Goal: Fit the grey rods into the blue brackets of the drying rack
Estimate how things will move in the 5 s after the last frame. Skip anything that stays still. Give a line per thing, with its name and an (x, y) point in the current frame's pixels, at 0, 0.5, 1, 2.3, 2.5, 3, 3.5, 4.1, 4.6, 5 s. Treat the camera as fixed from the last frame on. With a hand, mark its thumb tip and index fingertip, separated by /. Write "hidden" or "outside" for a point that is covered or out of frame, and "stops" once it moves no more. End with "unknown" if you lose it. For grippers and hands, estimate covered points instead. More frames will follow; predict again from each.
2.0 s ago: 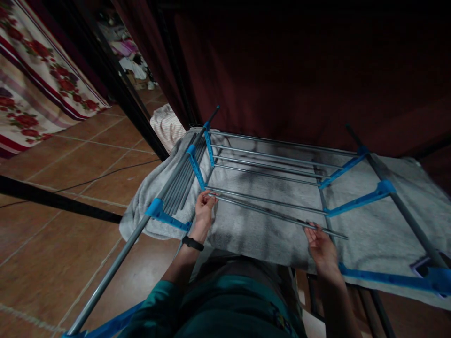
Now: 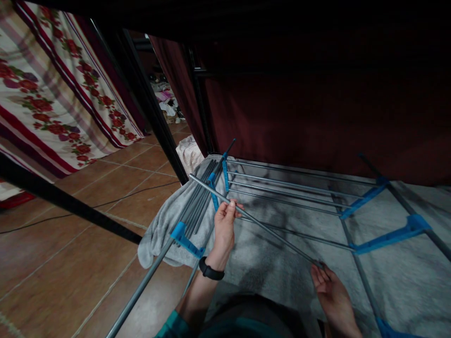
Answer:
grey metal rod: (254, 220) (251, 219) (247, 213) (236, 195) (236, 195) (235, 190) (232, 198) (261, 221) (276, 233) (277, 240)
left hand: (234, 201)/(237, 203) (241, 206)/(242, 203) (257, 214)/(250, 209) (271, 231)/(266, 223) (271, 232)/(265, 224) (275, 238)/(269, 230) (272, 232)/(266, 225) (251, 208)/(250, 205) (256, 216)/(256, 220) (247, 221)/(246, 227)
right hand: (323, 270)/(324, 267) (318, 271)/(316, 267) (316, 265)/(312, 269) (292, 265)/(288, 260) (293, 264)/(288, 264) (288, 260)/(283, 261) (291, 264)/(289, 260) (337, 274)/(335, 268) (360, 280)/(366, 281) (355, 274)/(360, 277)

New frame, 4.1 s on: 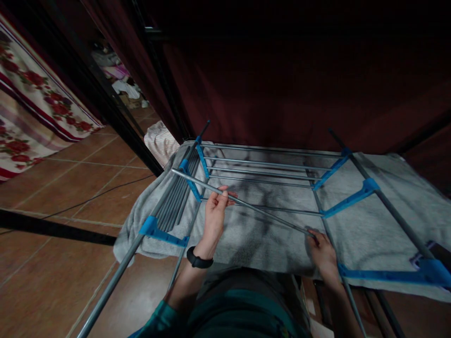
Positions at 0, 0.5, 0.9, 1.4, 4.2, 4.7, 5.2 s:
grey metal rod: (242, 203) (256, 212) (257, 218) (264, 222) (254, 218) (261, 220) (265, 223)
left hand: (228, 192)/(227, 189) (234, 199)/(235, 203) (227, 205)/(227, 211) (207, 209)/(208, 210) unknown
right hand: (309, 238)/(307, 233) (326, 238)/(330, 239) (322, 235)/(326, 236) unknown

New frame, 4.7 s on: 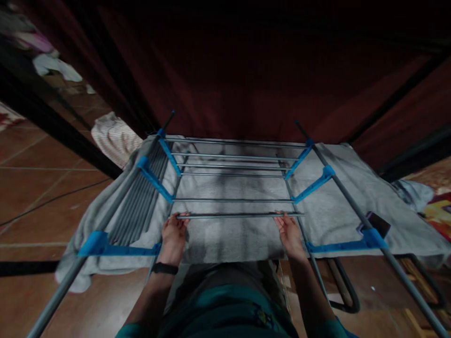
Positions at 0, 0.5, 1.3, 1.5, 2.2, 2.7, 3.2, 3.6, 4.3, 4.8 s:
grey metal rod: (238, 215) (241, 217) (242, 217) (239, 216) (226, 213) (229, 214) (229, 214) (232, 213) (232, 220) (226, 218)
left hand: (176, 217)/(178, 215) (179, 214)/(179, 216) (183, 214)/(182, 217) (186, 215)/(185, 216) (195, 216)/(192, 217) (198, 215)/(196, 218) (199, 214)/(200, 217) (208, 220)/(211, 221) (218, 226)/(222, 222) (214, 223)/(217, 219)
right hand: (284, 215)/(286, 218) (283, 218)/(285, 217) (284, 217)/(286, 221) (283, 217)/(285, 219) (275, 213)/(277, 213) (277, 212)/(278, 214) (276, 212)/(279, 215) (277, 211)/(280, 217) (278, 212)/(280, 216) (275, 207)/(275, 209)

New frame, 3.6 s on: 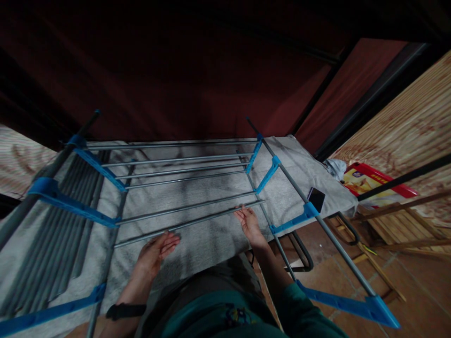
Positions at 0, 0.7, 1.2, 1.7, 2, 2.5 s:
grey metal rod: (197, 221) (198, 228) (190, 227) (196, 209) (218, 178) (154, 174)
left hand: (170, 235)/(173, 235) (182, 239)/(188, 233) (176, 237)/(180, 232) (175, 227)/(178, 222) (192, 214)/(194, 211) (184, 201)/(180, 194)
right hand: (242, 206)/(246, 212) (243, 207)/(245, 211) (238, 203)/(239, 205) (231, 182)/(231, 180) (211, 180)/(210, 177) (197, 192)/(184, 182)

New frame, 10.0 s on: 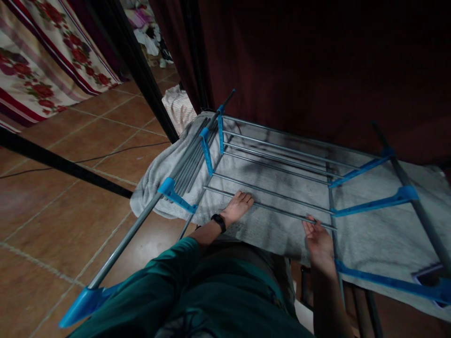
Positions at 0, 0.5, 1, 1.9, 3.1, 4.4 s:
left hand: (249, 203)/(250, 203) (237, 199)/(240, 198) (221, 193)/(223, 189) (221, 192)/(223, 188) (217, 192)/(219, 189) (218, 187)/(212, 186)

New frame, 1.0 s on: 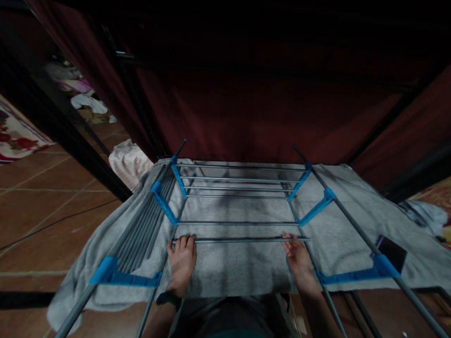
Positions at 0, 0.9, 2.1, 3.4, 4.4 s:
left hand: (191, 244)/(194, 238) (192, 243)/(194, 236) (186, 244)/(188, 240) (186, 239)/(179, 240) (197, 237)/(197, 239)

